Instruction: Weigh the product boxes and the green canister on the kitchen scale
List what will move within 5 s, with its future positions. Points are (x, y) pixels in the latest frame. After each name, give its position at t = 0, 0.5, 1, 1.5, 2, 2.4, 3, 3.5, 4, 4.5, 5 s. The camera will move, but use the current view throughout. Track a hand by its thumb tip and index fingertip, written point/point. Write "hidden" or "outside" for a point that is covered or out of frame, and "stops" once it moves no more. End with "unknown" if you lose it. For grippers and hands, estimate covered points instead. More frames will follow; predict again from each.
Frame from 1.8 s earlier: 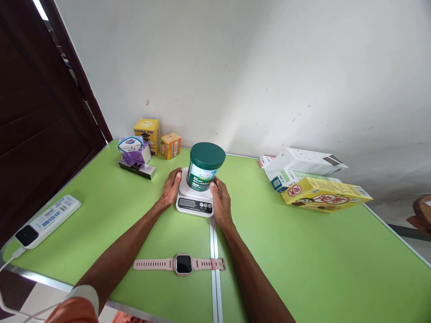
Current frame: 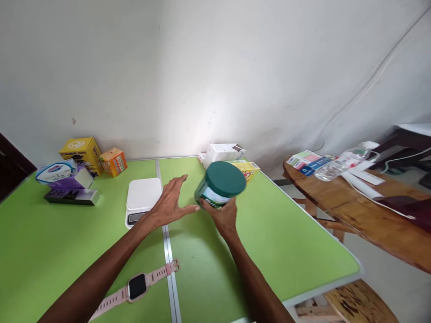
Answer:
green canister: (220, 186) (275, 186) (273, 170) (267, 168) (257, 171) stops
white and blue soap box: (55, 171) (55, 171) (55, 171) (55, 171) (55, 171) (55, 171) (63, 174) (72, 176) (82, 169) (149, 195) (149, 193)
left hand: (197, 207)/(188, 177) (231, 208)/(223, 194) (235, 196)/(226, 180) (231, 189)/(219, 172) (235, 204)/(219, 178) (148, 187)/(143, 176) (77, 176)/(36, 172) (75, 178)/(61, 170) (71, 184)/(58, 175) (128, 182)/(128, 178) unknown
right hand: (200, 198)/(219, 186) (253, 191)/(275, 193) (259, 179)/(272, 175) (261, 182)/(266, 177) unknown

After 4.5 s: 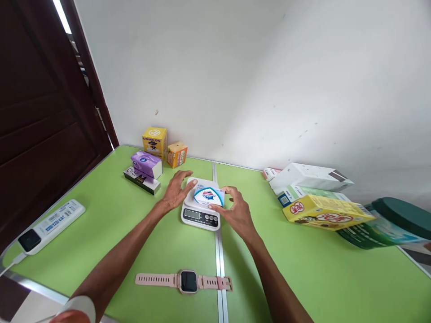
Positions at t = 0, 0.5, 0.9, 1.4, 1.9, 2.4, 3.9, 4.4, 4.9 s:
white and blue soap box: (209, 196) (208, 194) (208, 194) (208, 194) (208, 194) (208, 194) (353, 247) stops
purple tissue pack: (147, 164) (147, 164) (147, 164) (147, 164) (147, 164) (147, 164) (147, 164) (149, 165) (157, 158)
right hand: (209, 203)/(219, 190) (219, 198)/(225, 185) (215, 198)/(223, 184) (215, 199)/(224, 185) (209, 202)/(224, 183) (206, 203)/(210, 186) (254, 215)/(256, 203) (151, 177)/(164, 160) (160, 168)/(168, 157)

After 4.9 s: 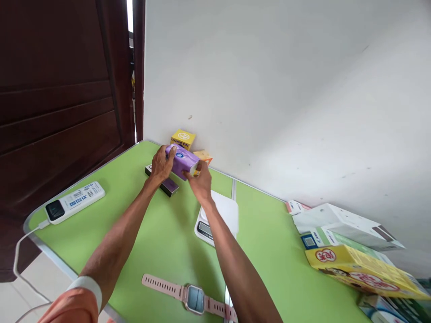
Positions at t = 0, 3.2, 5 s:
purple tissue pack: (182, 161) (383, 316) (383, 316)
right hand: (183, 171)/(193, 162) (237, 215)/(242, 202) (303, 284)/(375, 284)

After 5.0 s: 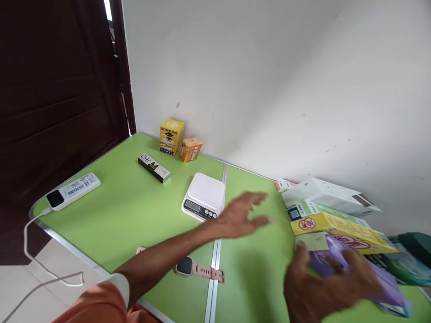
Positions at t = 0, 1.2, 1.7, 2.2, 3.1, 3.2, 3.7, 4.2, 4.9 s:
long black and white box: (154, 168) (188, 166) (211, 184) (211, 185) (211, 185) (211, 185) (211, 185) (210, 184) (348, 248)
left hand: (277, 221)/(266, 195) (162, 152)/(167, 154) (188, 172)/(189, 170) (181, 171)/(185, 167) (183, 173)/(186, 168) (184, 173)/(187, 168) (187, 175)/(190, 170) (196, 180)/(192, 169) (328, 237)/(319, 221)
right hand: (277, 244)/(336, 236) (197, 178)/(202, 164) (226, 194)/(233, 183) unknown

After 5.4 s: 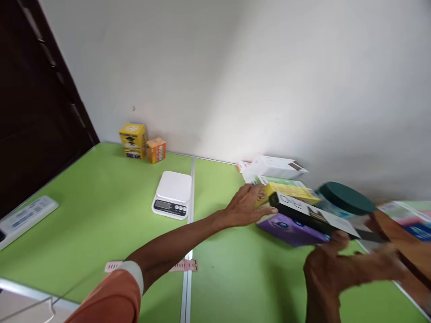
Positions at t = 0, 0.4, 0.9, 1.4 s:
left hand: (276, 209)/(265, 184) (162, 154)/(152, 142) (159, 161)/(150, 151) (160, 160)/(153, 150)
right hand: (326, 230)/(379, 226) (218, 187)/(227, 174) (144, 150)/(165, 139) (148, 152)/(163, 144)

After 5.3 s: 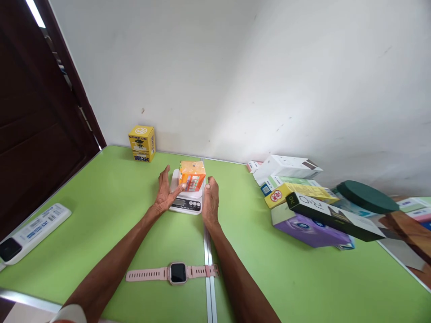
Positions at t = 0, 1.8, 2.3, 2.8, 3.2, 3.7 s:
small orange pack: (192, 176) hidden hidden (365, 255) stops
yellow cartoon box: (142, 144) (142, 144) (142, 144) (140, 141) (139, 152) (175, 158)
left hand: (187, 183)/(171, 165) (313, 308)/(303, 262) (169, 146)/(156, 133) (152, 150)/(132, 140) (149, 161)/(130, 154) (185, 171)/(160, 160)

